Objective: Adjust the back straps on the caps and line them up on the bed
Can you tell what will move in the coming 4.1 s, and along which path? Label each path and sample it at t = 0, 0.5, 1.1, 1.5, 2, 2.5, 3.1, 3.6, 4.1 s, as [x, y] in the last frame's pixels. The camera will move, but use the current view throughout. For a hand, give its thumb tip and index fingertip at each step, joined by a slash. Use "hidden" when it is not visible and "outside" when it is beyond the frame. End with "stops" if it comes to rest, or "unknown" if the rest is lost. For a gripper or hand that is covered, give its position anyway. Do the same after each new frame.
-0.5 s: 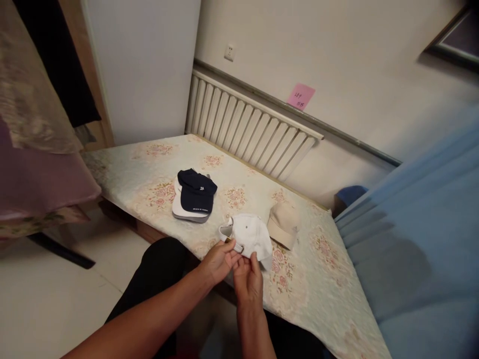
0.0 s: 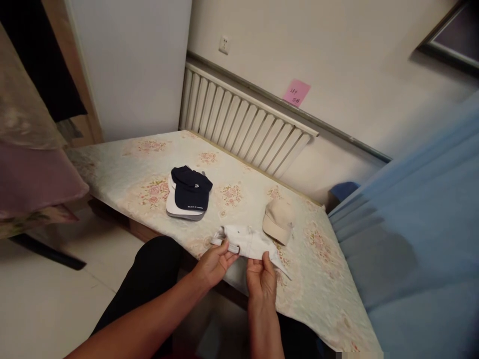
white baseball cap with dark logo: [249, 243] [250, 245] [254, 249] [251, 248] [252, 250] [254, 252] [253, 250] [252, 243] [250, 239]
left hand: [231, 240]/[232, 236] [231, 241]/[232, 234] [232, 244]/[232, 236] [232, 242]/[233, 236] [233, 242]/[234, 237] [236, 244]/[235, 238] [238, 241]/[237, 238] [232, 225]/[238, 221] [223, 218]/[229, 217]
right hand: [265, 250]/[268, 242] [266, 252]/[267, 244] [266, 256]/[274, 249] [268, 255]/[270, 247] [267, 253]/[267, 244] [259, 251]/[263, 243] [260, 246]/[258, 238] [261, 235]/[260, 230] [270, 237]/[275, 227]

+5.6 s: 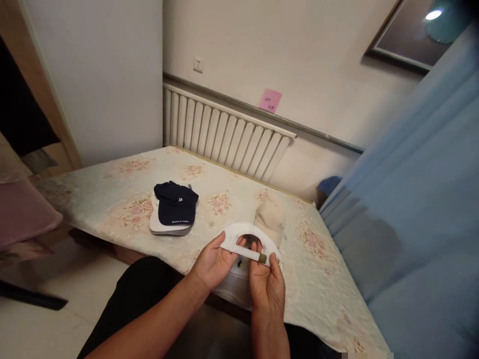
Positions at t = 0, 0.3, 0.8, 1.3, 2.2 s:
white baseball cap with dark logo: [245, 254] [246, 255] [249, 246] [247, 243] [240, 243]
left hand: [226, 232]/[234, 227] [224, 231]/[232, 224] [236, 235]/[242, 228] [251, 241]/[256, 236] [220, 234]/[226, 227]
right hand: [271, 250]/[270, 244] [275, 254]/[274, 246] [271, 254]/[264, 239] [258, 244]/[258, 239] [261, 252]/[264, 241]

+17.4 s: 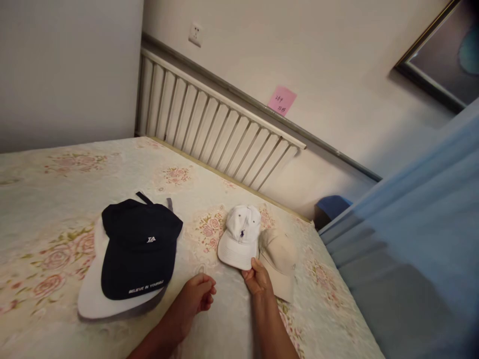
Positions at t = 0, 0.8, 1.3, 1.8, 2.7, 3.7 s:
white baseball cap with dark logo: [240, 236] [242, 245] stops
left hand: [215, 284]/[213, 287] [221, 287]/[217, 290] [222, 288]/[218, 290] [224, 289]/[219, 291] [218, 302]/[216, 302] [205, 302]/[205, 302]
right hand: [250, 258]/[249, 253] [253, 276]/[255, 274] [252, 278]/[254, 278] [254, 289]/[257, 287] [245, 300]/[241, 294] [245, 301]/[241, 296]

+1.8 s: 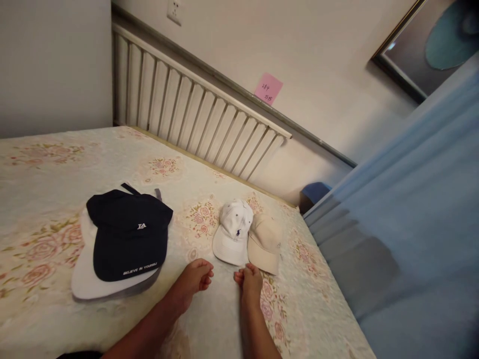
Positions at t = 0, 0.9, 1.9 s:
left hand: [214, 267]/[211, 269] [209, 278]/[208, 279] [198, 279]/[198, 279]
right hand: [243, 267]/[246, 265] [234, 276]/[231, 272] [235, 276]/[231, 273]

